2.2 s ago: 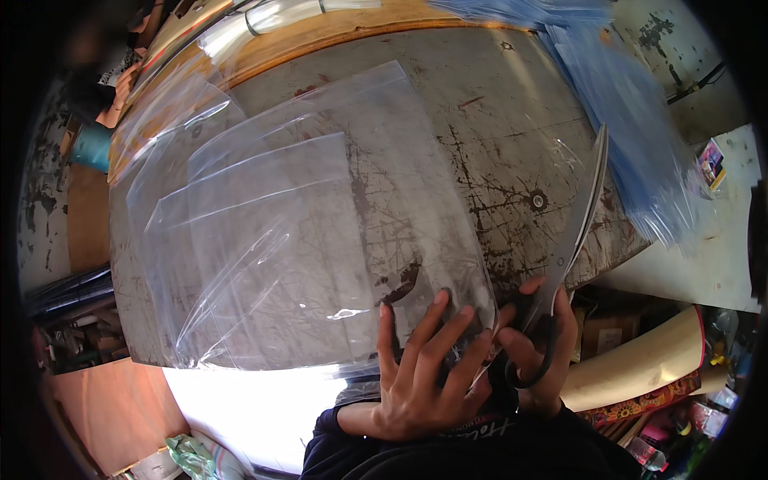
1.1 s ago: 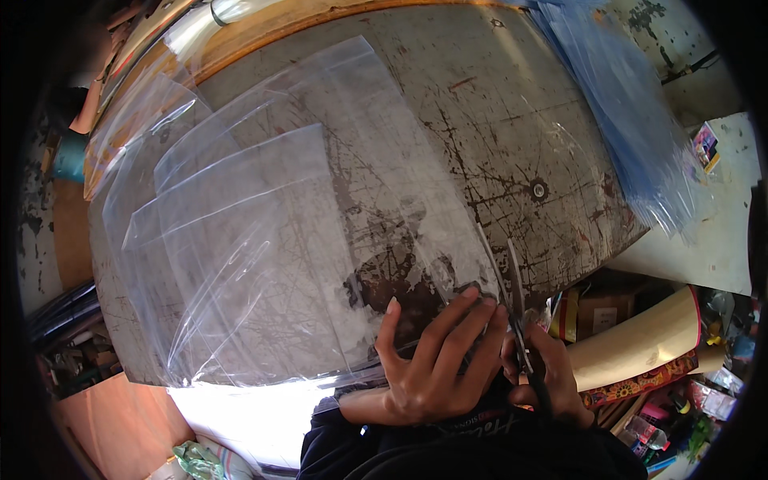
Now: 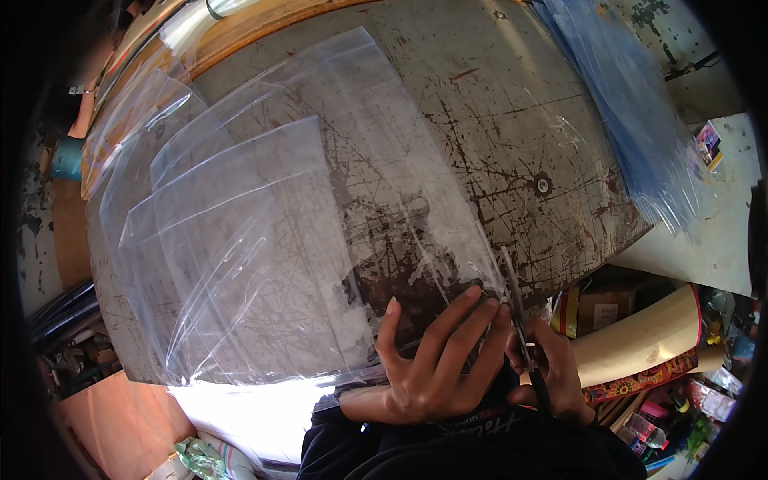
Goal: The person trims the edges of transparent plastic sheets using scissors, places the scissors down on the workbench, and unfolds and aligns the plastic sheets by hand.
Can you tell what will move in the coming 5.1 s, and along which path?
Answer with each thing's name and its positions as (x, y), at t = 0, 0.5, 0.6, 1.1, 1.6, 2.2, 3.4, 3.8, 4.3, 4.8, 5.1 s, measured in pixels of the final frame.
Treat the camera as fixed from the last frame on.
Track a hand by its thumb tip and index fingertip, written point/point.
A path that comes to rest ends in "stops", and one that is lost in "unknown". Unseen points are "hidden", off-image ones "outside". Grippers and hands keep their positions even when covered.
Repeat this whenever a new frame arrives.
large black-handled scissors: (520, 324) (521, 324) (521, 324) (520, 326) (518, 327) (519, 328) (568, 202) (568, 202) (568, 202) (560, 194) (558, 199)
clear plastic bag sheet: (342, 206) (345, 207) (345, 207) (343, 208) (343, 208) (345, 208) (324, 211) (323, 217) (335, 226) (350, 229) (350, 229)
left hand: (485, 336)/(494, 317) (480, 340)/(496, 319) (478, 339)/(494, 318) (476, 340)/(495, 319) (478, 341)/(497, 321) (478, 343)/(496, 322) (463, 362)/(462, 356) (456, 362)/(461, 356) (476, 386)/(477, 365) (286, 359)/(275, 288) (371, 110)/(374, 46)
right hand: (497, 405)/(510, 341) (498, 406)/(511, 341) (500, 409)/(512, 340) (501, 407)/(509, 339) (509, 414)/(510, 347) (499, 406)/(506, 344) (505, 350)/(487, 340) (504, 350)/(494, 336) (533, 225)/(545, 208) (569, 254)/(586, 216) (577, 252)/(595, 216)

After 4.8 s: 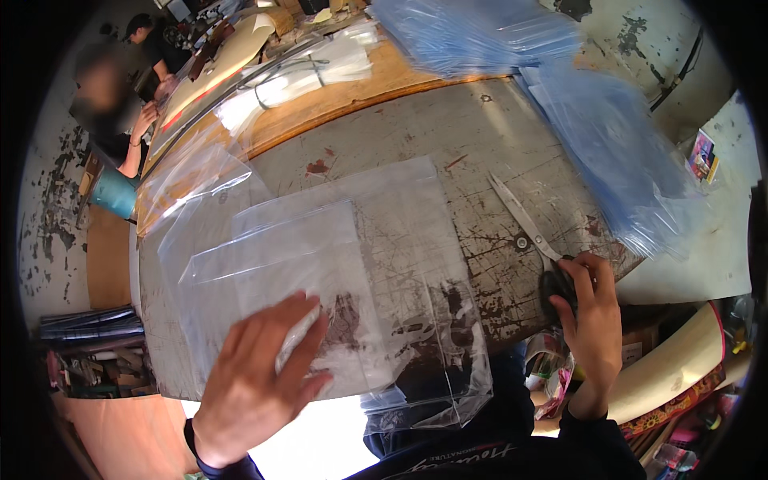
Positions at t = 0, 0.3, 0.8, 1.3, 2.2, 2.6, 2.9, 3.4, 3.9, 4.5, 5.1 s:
large black-handled scissors: (545, 247) (543, 251) (555, 249) (564, 249) (515, 371) (492, 376) (476, 383) (469, 381) (469, 372) (474, 371) (497, 367)
clear plastic bag sheet: (372, 288) (372, 288) (352, 278) (85, 205) (310, 293) (306, 292) (305, 290) (310, 293) (319, 293) (331, 294) (360, 292)
left hand: (319, 382)/(316, 326) (386, 196)/(385, 145) (312, 142)/(303, 137) unknown
right hand: (558, 297)/(569, 261) (565, 294)/(576, 260) (572, 289)/(573, 262) (571, 292)/(581, 258) (516, 425)/(503, 379) (491, 430)/(489, 393) (482, 440)/(472, 405) (467, 437)/(460, 393) (460, 440)/(462, 383) (467, 440)/(470, 388) (489, 418)/(490, 374)

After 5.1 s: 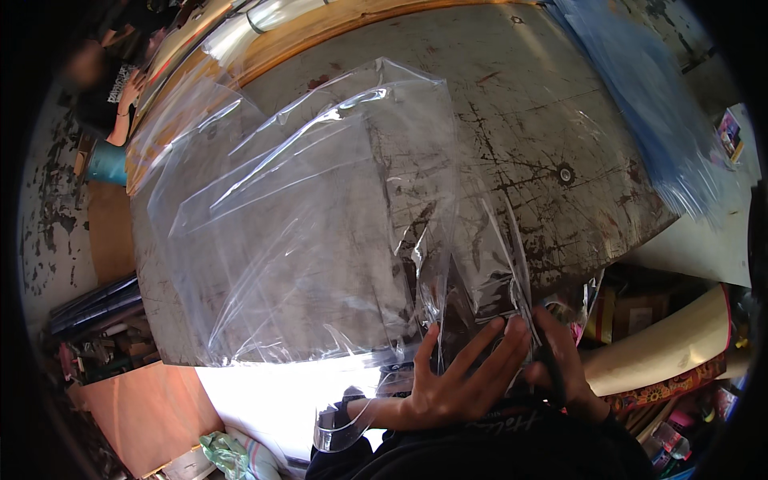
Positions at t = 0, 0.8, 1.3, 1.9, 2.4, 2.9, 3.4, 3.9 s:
left hand: (507, 365)/(519, 336) (486, 315)/(507, 270) (482, 321)/(507, 270) (504, 322)/(512, 276) (507, 322)/(513, 278) (493, 328)/(509, 279) (492, 329)/(506, 285) (504, 333)/(508, 293)
right hand: (518, 378)/(517, 325) (520, 370)/(512, 328) (512, 371)/(508, 322) (512, 368)/(515, 325) (518, 367)/(512, 330) (515, 376)/(510, 323) (515, 390)/(512, 338) (506, 390)/(508, 326)

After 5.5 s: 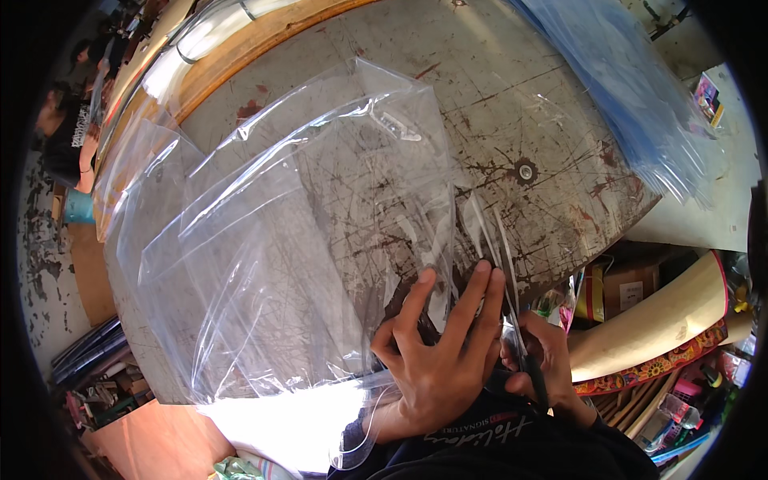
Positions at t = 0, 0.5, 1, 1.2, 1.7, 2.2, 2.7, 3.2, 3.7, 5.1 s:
large black-handled scissors: (515, 314) (516, 312) (515, 309) (516, 306) (517, 309) (515, 309) (518, 313) (517, 313) (522, 314) (521, 300)
clear plastic bag sheet: (348, 246) (351, 246) (351, 247) (353, 246) (352, 248) (352, 248) (358, 254) stops
left hand: (480, 331)/(487, 282) (488, 323)/(488, 284) (482, 337)/(488, 286) (480, 336)/(488, 284) (479, 330)/(488, 273) (483, 325)/(487, 277) (486, 326)/(491, 284) (489, 327)/(491, 288) (492, 331)/(496, 288) (491, 322)/(499, 273)
right hand: (499, 393)/(498, 332) (499, 394)/(498, 328) (498, 391)/(501, 327) (498, 387)/(502, 328) (504, 387)/(500, 330) (502, 388)/(501, 332) (503, 387)/(505, 327) (504, 385)/(503, 332) (501, 384)/(505, 333) (509, 373)/(506, 320)

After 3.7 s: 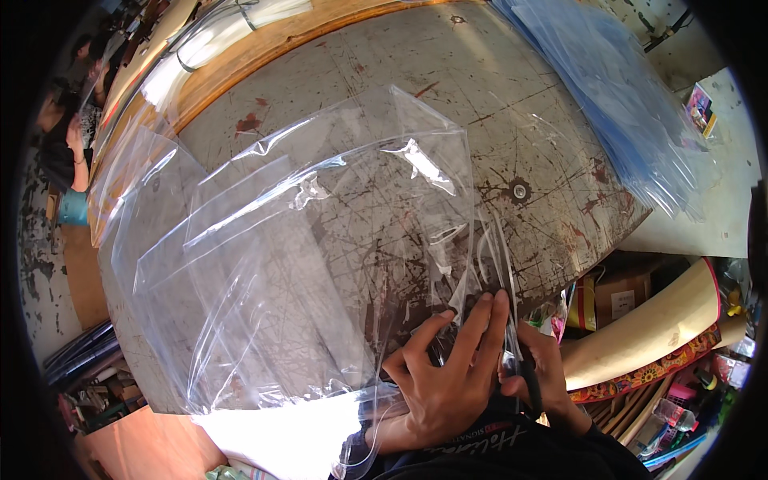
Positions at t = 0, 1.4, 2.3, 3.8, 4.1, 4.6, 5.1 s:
clear plastic bag sheet: (362, 271) (357, 270) (360, 278) (351, 259) stops
left hand: (486, 343)/(490, 302) (485, 335)/(493, 287) (489, 342)/(495, 288) (475, 329)/(490, 298) (474, 330)/(488, 301) (492, 320)/(489, 315) (496, 319)/(490, 315)
right hand: (496, 394)/(499, 344) (503, 383)/(499, 332) (493, 387)/(503, 331) (519, 397)/(498, 345) (533, 399)/(506, 351) (516, 414)/(505, 362) (488, 416)/(508, 357)

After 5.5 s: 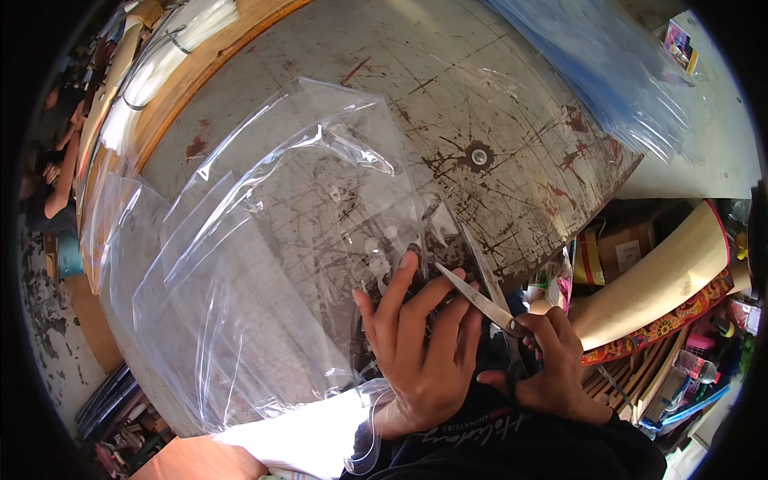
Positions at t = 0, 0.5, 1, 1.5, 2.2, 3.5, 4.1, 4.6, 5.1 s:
large black-handled scissors: (506, 322) (504, 322) (505, 325) (504, 322) (502, 322) (505, 310) (512, 297) (525, 284) (502, 288)
clear plastic bag sheet: (314, 252) (316, 249) (313, 250) (311, 246) (310, 243) (323, 271) (318, 301) (253, 255) (89, 236)
left hand: (470, 309)/(467, 293) (469, 305)/(464, 297) (472, 303)/(465, 304) (473, 304)/(461, 310) (469, 305)/(461, 311) (486, 367)/(469, 335) (299, 436)/(256, 388) (134, 258)/(114, 216) (151, 441)/(136, 426)
right hand: (477, 383)/(518, 323) (474, 385)/(514, 323) (471, 396)/(517, 323) (474, 387)/(520, 321) (476, 380)/(524, 319) (517, 373)/(491, 336) (515, 363)/(495, 332) (529, 352)/(507, 323) (504, 350)/(489, 322)

